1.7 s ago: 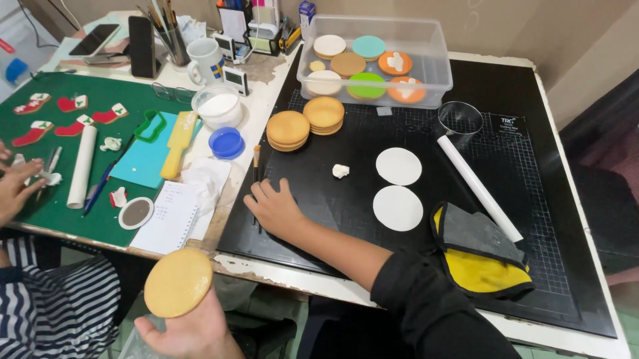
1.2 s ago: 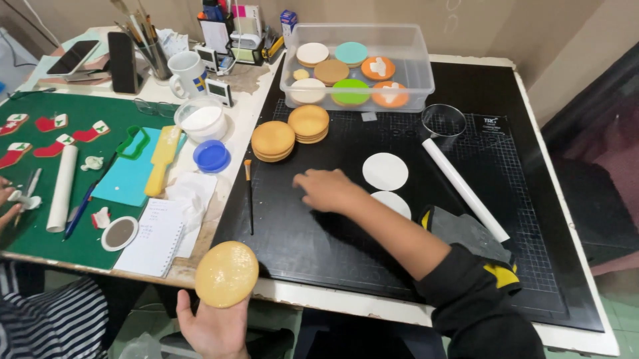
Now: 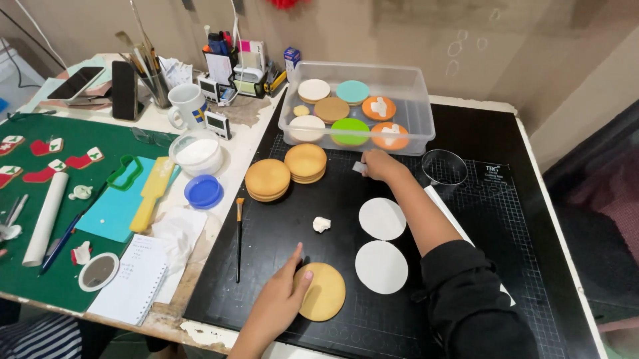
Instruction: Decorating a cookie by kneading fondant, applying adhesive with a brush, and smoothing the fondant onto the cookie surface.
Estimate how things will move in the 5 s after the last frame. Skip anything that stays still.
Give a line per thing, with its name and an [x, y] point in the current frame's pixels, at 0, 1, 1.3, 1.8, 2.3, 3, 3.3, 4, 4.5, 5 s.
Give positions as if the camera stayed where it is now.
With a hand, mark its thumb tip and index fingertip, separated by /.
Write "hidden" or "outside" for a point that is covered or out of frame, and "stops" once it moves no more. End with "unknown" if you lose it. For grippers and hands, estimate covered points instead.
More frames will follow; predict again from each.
round golden cookie: [319, 291] [329, 317] stops
white fondant disc: [381, 267] [381, 267] [381, 267] [381, 267] [381, 267] [389, 272] [386, 270] [346, 331] [293, 312] [286, 298]
small square plastic scraper: [359, 168] [425, 256] [417, 256] [417, 255] [413, 253] [410, 252] [402, 251] [346, 303] [285, 249] [296, 248]
left hand: [309, 271]/[300, 244] [284, 274]/[287, 255] [283, 272]/[287, 253] [280, 272]/[285, 255] [280, 272]/[285, 255] [280, 272]/[285, 255] [286, 276]/[292, 260] [314, 292]/[363, 298] [250, 295]/[298, 282] [243, 289]/[282, 261]
right hand: [364, 173]/[363, 163] [429, 254]/[428, 251] [420, 253]/[420, 251] [421, 251]/[418, 250] [416, 252]/[414, 251] [406, 257]/[413, 247] [404, 260]/[409, 252] [341, 315]/[347, 297] [293, 255]/[293, 253] [310, 252]/[292, 263]

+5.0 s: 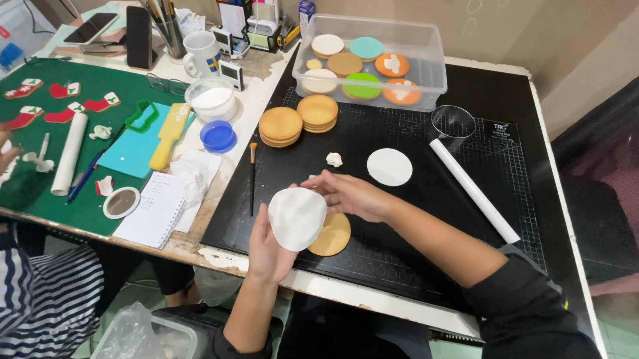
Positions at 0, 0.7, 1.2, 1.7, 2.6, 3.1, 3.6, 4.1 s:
white fondant disc: [297, 217] [322, 221] [322, 231] stops
left hand: [260, 202]/[294, 185] [306, 203]/[320, 187] [296, 214]/[314, 206] [292, 216]/[305, 201] [291, 216]/[302, 201] [292, 216]/[301, 200] [289, 214]/[300, 199] [277, 209]/[288, 195]
right hand: [321, 173]/[303, 187] [340, 210]/[330, 205] [342, 220]/[333, 217] [343, 219]/[334, 215] [341, 219]/[331, 214] [343, 218]/[332, 213] [339, 216]/[330, 213] [341, 216]/[335, 207]

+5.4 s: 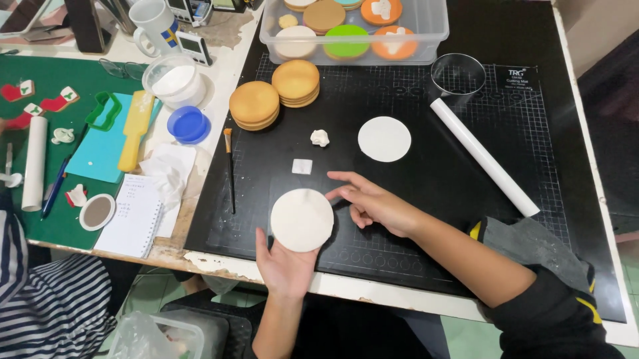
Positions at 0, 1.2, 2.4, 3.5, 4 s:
round golden cookie: [302, 221] [283, 247] [315, 229] [322, 248] [322, 253]
white fondant disc: [302, 219] [283, 246] [314, 229] [321, 247] [321, 252]
left hand: [261, 229]/[290, 207] [239, 250]/[286, 210] [272, 229]/[281, 194] [250, 258]/[274, 202] [251, 270]/[272, 206]
right hand: [342, 191]/[328, 178] [346, 237]/[323, 193] [347, 303]/[305, 252] [356, 307]/[361, 192] [330, 311]/[345, 240]

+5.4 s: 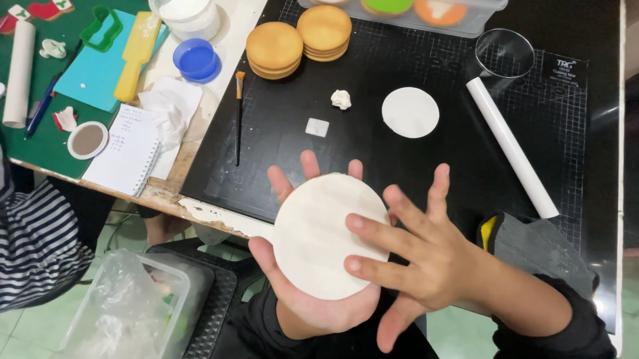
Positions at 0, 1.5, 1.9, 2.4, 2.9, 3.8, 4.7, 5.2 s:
round golden cookie: [332, 237] [330, 225] [330, 242] [333, 240] [334, 244] [323, 232] [238, 225] [272, 240]
white fondant disc: [332, 236] [330, 224] [331, 241] [334, 239] [334, 243] [323, 230] [238, 224] [272, 239]
small square plastic scraper: [318, 127] [318, 127] [318, 127] [318, 127] [318, 127] [318, 127] [318, 142] [333, 308]
left hand: [252, 239]/[273, 171] [255, 227]/[275, 166] [248, 220]/[291, 163] [275, 220]/[298, 165] [279, 215]/[309, 169] [246, 221]/[291, 163] [167, 233]/[196, 172] [196, 248]/[215, 180]
right hand: [385, 354]/[350, 260] [363, 322]/[327, 250] [360, 309]/[351, 243] [350, 329]/[339, 270] [370, 341]/[335, 273] [364, 297]/[352, 259] [325, 149]/[325, 140] [339, 318]/[338, 308]

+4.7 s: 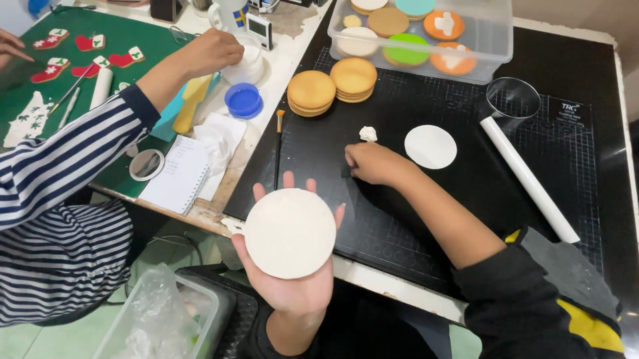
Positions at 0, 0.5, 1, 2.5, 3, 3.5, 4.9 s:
round golden cookie: [290, 234] [321, 247] [321, 252] [312, 232] [294, 224] [310, 223] [353, 260]
white fondant disc: [290, 233] [321, 246] [321, 251] [312, 231] [294, 223] [310, 222] [353, 259]
small square plastic scraper: [346, 171] [375, 311] [372, 302] [388, 263] [398, 215] [399, 215] [392, 205]
left hand: [232, 237]/[257, 187] [257, 251]/[276, 193] [256, 264]/[268, 201] [252, 244]/[263, 190] [240, 238]/[251, 189] [254, 223]/[277, 176] [298, 224]/[338, 188]
right hand: [353, 177]/[353, 169] [378, 323]/[379, 312] [380, 309]/[379, 306] [390, 263]/[388, 259] [394, 217]/[405, 214] [392, 219]/[396, 209] [388, 299]/[414, 221]

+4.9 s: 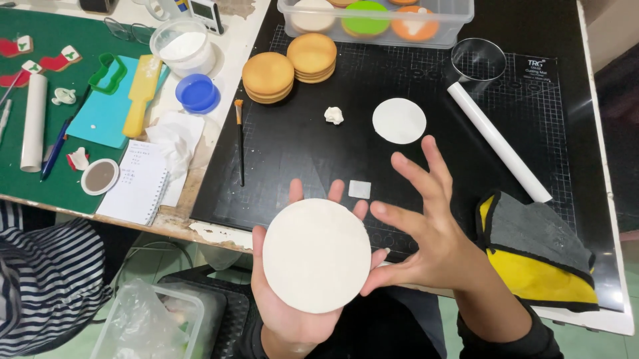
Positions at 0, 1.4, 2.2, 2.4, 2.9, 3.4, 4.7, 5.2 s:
round golden cookie: [316, 256] [310, 256] [317, 240] [317, 239] [320, 235] [324, 234] [322, 243] [317, 244]
white fondant disc: [316, 255] [309, 255] [317, 238] [317, 237] [320, 233] [324, 233] [322, 242] [317, 243]
left hand: [253, 227]/[293, 182] [268, 221]/[313, 178] [270, 222]/[288, 181] [271, 222]/[288, 181] [274, 218]/[294, 177] [280, 219]/[295, 180] [260, 230]/[293, 183] [254, 238]/[284, 190]
right hand: [358, 290]/[371, 209] [348, 290]/[351, 221] [372, 312]/[320, 256] [361, 321]/[319, 261] [379, 314]/[326, 270] [368, 323]/[313, 261] [321, 295]/[336, 229] [348, 337]/[319, 285]

